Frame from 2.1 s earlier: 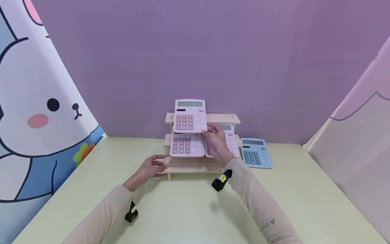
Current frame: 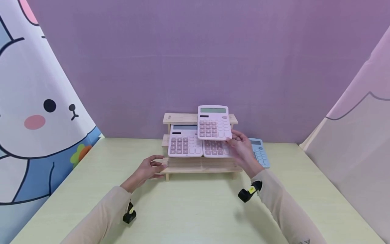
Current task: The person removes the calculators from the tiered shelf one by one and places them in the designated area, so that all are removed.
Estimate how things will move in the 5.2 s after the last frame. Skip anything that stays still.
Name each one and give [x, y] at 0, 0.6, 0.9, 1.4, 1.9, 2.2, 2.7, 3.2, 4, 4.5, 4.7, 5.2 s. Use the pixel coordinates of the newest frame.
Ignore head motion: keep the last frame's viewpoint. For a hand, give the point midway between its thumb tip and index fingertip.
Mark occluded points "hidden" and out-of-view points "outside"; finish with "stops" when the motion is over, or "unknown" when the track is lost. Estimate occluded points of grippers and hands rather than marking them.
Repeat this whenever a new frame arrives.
pink calculator: [214, 123] [223, 123] [229, 123] [238, 123] [248, 124] [254, 125] [261, 130] [264, 140] [275, 150] [281, 152] [282, 153] [284, 155]
right hand: [228, 135] [237, 135] [242, 136] [251, 137] [262, 138] [267, 139] [274, 144] [277, 153] [290, 163] [296, 166] [298, 166] [299, 166]

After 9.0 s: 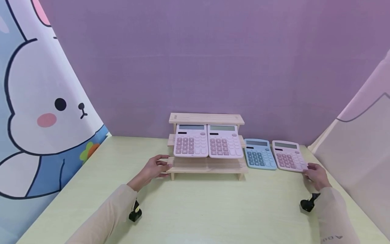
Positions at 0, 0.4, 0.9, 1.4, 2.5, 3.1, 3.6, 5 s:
right hand: [306, 168] [308, 168] [306, 167] [297, 166] [276, 167] [264, 167] [254, 165] [239, 154]

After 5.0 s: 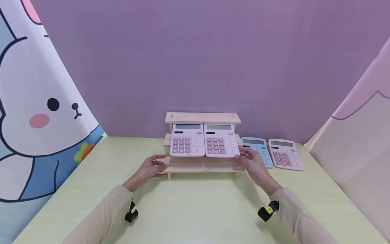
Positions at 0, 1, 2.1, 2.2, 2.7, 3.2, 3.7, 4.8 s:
pink calculator: [221, 140] [221, 141] [222, 142] [222, 142] [223, 142] [226, 142] [234, 142] [253, 146]
right hand: [236, 153] [235, 152] [238, 154] [238, 154] [238, 154] [241, 154] [249, 156] [268, 160]

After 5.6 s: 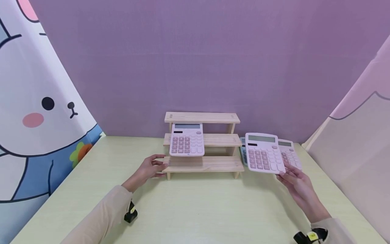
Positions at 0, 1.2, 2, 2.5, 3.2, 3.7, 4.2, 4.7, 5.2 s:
pink calculator: [264, 153] [264, 172] stops
right hand: [281, 169] [281, 185] [279, 185] [280, 187] stops

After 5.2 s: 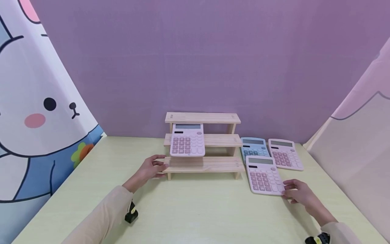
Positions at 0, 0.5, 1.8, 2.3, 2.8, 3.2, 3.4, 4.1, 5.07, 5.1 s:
right hand: [284, 189] [284, 184] [254, 176] [240, 174] [227, 169] [215, 165] [212, 163] [203, 155] [201, 151] [201, 151]

